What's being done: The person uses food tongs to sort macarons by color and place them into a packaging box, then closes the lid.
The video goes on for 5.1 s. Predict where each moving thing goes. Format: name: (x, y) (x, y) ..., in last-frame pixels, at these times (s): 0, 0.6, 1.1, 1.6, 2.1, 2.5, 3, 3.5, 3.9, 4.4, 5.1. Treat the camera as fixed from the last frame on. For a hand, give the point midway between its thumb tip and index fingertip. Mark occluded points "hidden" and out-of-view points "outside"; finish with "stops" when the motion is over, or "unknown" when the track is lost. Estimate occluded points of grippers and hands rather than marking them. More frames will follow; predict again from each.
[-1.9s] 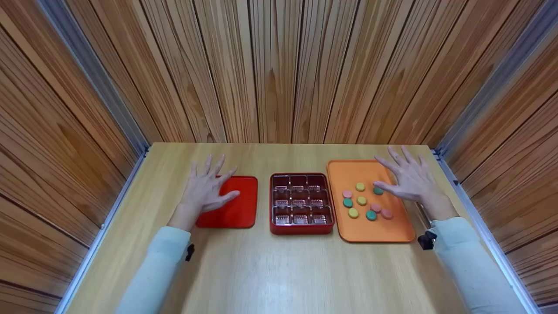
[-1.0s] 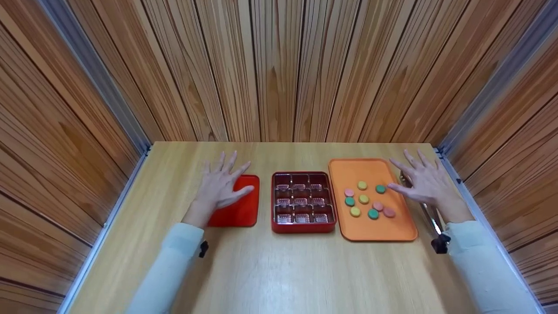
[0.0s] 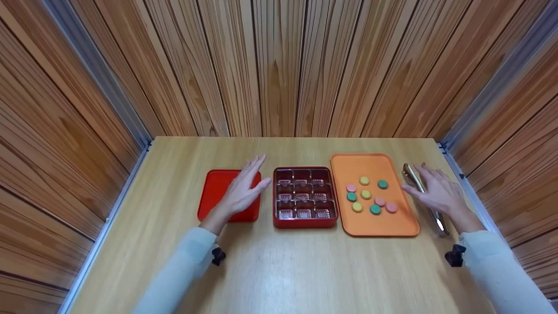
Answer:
metal food tongs: (424, 196) (424, 196) (424, 196) (423, 194) (423, 193) (425, 190) (426, 187) (426, 178) (418, 175) (407, 171) (393, 174)
left hand: (273, 167) (282, 183) (285, 193) (287, 200) stops
right hand: (411, 176) (415, 182) (420, 187) (430, 192) (431, 192) (432, 188) (436, 191) (436, 183) (426, 180) (415, 176) (404, 180)

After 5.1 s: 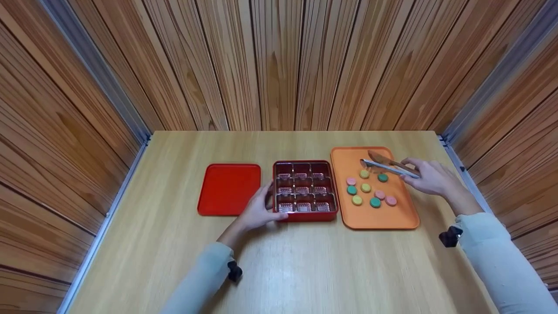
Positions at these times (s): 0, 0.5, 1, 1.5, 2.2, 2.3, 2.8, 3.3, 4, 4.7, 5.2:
metal food tongs: (393, 167) (401, 174) (403, 175) (407, 170) (383, 161) (377, 160) (355, 156) (332, 157) (306, 160) (300, 165) (299, 165)
green macaron: (383, 177) (383, 177) (383, 176) (386, 169) (365, 163) (359, 162) (338, 158) (315, 160) (289, 165) (284, 171) (283, 175)
right hand: (405, 173) (411, 180) (414, 182) (417, 177) (393, 168) (389, 166) (367, 161) (345, 161) (319, 163) (315, 168) (313, 168)

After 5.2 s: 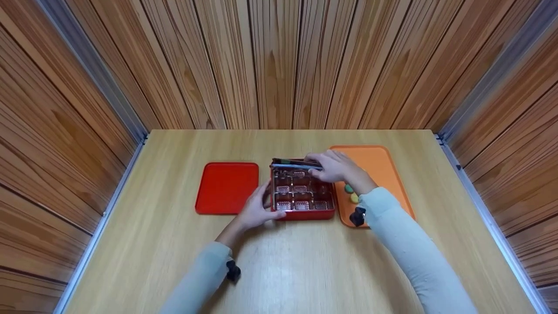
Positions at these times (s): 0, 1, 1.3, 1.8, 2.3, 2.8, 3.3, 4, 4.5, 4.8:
metal food tongs: (297, 164) (318, 158) (334, 160) (353, 167) (368, 173) (368, 181) (369, 183) (370, 182) stops
right hand: (311, 167) (333, 162) (347, 164) (366, 173) (381, 178) (381, 187) stops

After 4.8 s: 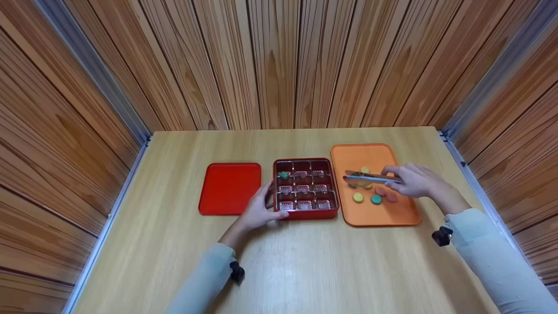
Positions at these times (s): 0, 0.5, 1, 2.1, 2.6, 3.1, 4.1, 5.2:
metal food tongs: (374, 177) (374, 180) (374, 180) (357, 164) (339, 166) (321, 170) (305, 176) (332, 174)
green macaron: (352, 183) (352, 183) (354, 183) (337, 167) (320, 169) (301, 174) (285, 182) (284, 190)
right hand: (388, 183) (388, 186) (389, 186) (371, 170) (353, 171) (336, 172) (320, 178) (346, 178)

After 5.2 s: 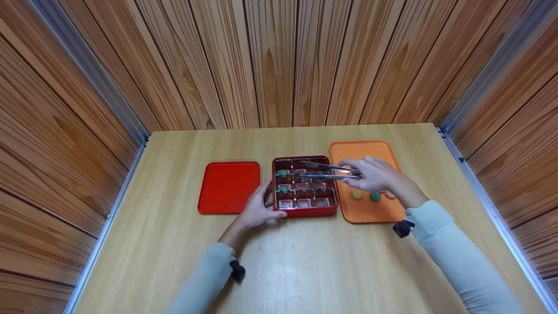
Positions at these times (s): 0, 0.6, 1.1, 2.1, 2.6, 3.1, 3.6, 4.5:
metal food tongs: (331, 172) (361, 176) (381, 183) (393, 191) (395, 191) (398, 182) (387, 177) (352, 169)
green macaron: (375, 196) (375, 196) (375, 196) (375, 196) (375, 195) (377, 185) (366, 180) (331, 173)
right hand: (344, 176) (373, 181) (393, 188) (406, 197) (408, 198) (410, 191) (400, 184) (368, 174)

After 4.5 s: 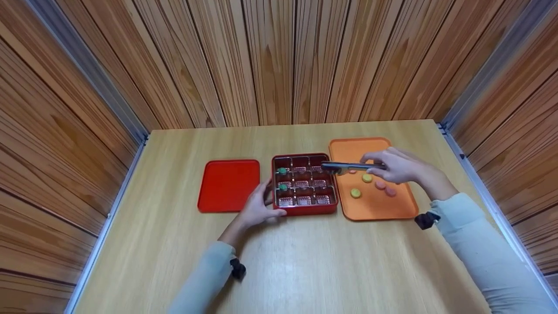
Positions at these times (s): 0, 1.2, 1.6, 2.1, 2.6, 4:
metal food tongs: (352, 166) (309, 178) (304, 185) (304, 188) (307, 183) (361, 155)
green macaron: (331, 170) (290, 187) (286, 194) (287, 201) stops
right hand: (368, 171) (325, 177) (319, 186) (317, 187) (323, 183) (375, 161)

